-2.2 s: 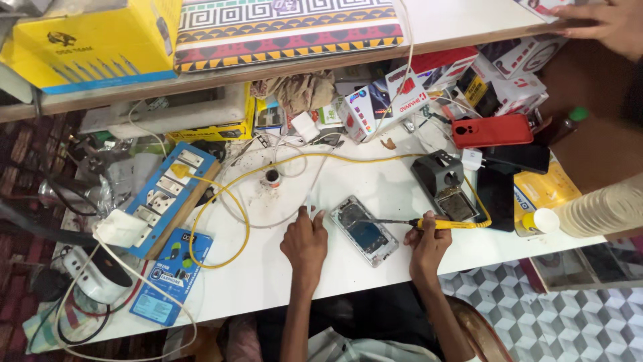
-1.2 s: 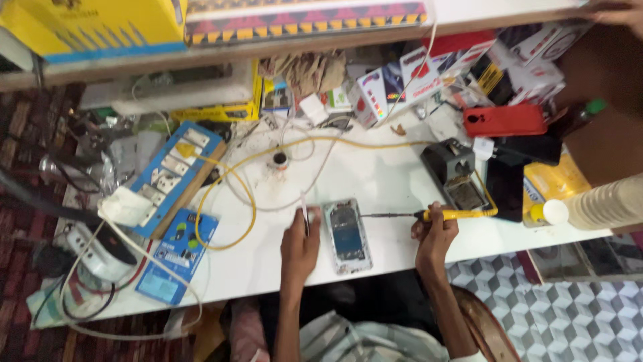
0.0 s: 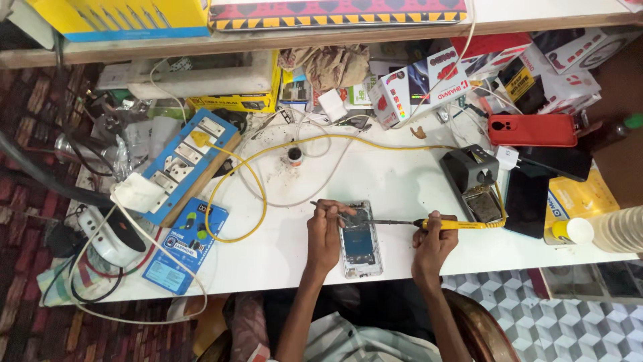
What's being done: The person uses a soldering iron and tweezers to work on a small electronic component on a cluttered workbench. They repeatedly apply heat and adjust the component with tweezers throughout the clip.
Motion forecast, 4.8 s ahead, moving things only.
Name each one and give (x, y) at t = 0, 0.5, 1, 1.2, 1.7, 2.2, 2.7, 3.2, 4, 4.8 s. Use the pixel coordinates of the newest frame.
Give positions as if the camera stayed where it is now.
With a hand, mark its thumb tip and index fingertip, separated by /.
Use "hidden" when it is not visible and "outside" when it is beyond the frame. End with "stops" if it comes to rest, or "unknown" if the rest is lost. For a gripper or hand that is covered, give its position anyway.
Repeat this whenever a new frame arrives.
thin metal tweezers: (330, 209) (331, 215) (341, 212) stops
left hand: (334, 205)/(343, 210) (330, 208)/(344, 215) (347, 212)/(353, 218) (350, 215)/(352, 225) (340, 215)/(342, 223) (343, 215)/(346, 223) stops

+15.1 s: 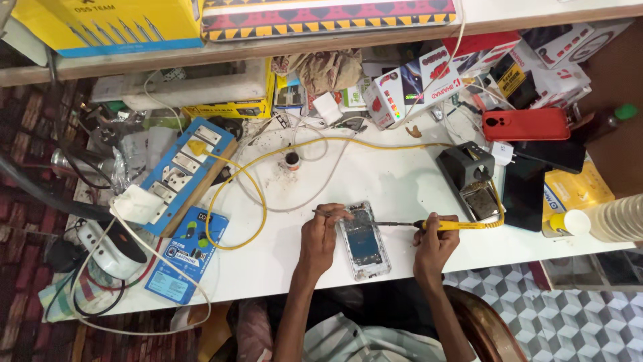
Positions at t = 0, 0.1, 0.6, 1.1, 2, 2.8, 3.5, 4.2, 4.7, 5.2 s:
opened white smartphone: (364, 240) (364, 240) (364, 240) (364, 240) (364, 240) (364, 240) (366, 243) (347, 224) stops
thin metal tweezers: (332, 214) (332, 216) (339, 219) (339, 217) (339, 218) (339, 218) (349, 246) (320, 227) (300, 214) (321, 215)
left hand: (331, 215)/(340, 209) (331, 217)/(343, 214) (336, 220)/(341, 224) (338, 218)/(341, 223) (335, 223)/(340, 221) (335, 221)/(345, 222) (362, 255)/(347, 242) (326, 260)/(340, 246) (287, 210)/(307, 210) (316, 205)/(333, 205)
right hand: (435, 213)/(432, 223) (435, 213)/(432, 223) (437, 217)/(436, 226) (441, 216)/(437, 225) (438, 213)/(433, 222) (432, 215)/(428, 221) (435, 213)/(430, 221) (440, 215)/(436, 222) (439, 221)/(435, 226) (446, 219)/(441, 224)

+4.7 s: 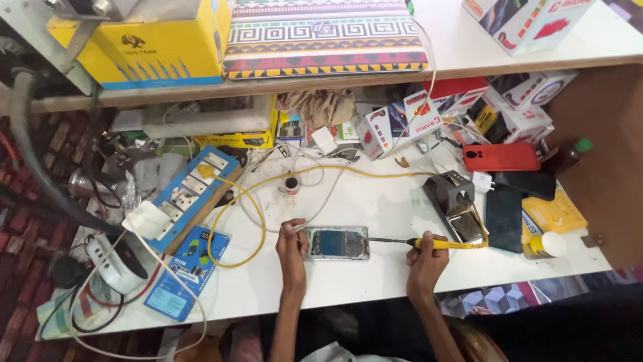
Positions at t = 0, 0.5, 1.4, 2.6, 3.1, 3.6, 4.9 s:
thin metal tweezers: (298, 228) (318, 230) (338, 229) (336, 236) stops
left hand: (287, 224)/(305, 225) (314, 220)/(330, 220) (342, 225)/(351, 227) (342, 233)/(347, 244) stops

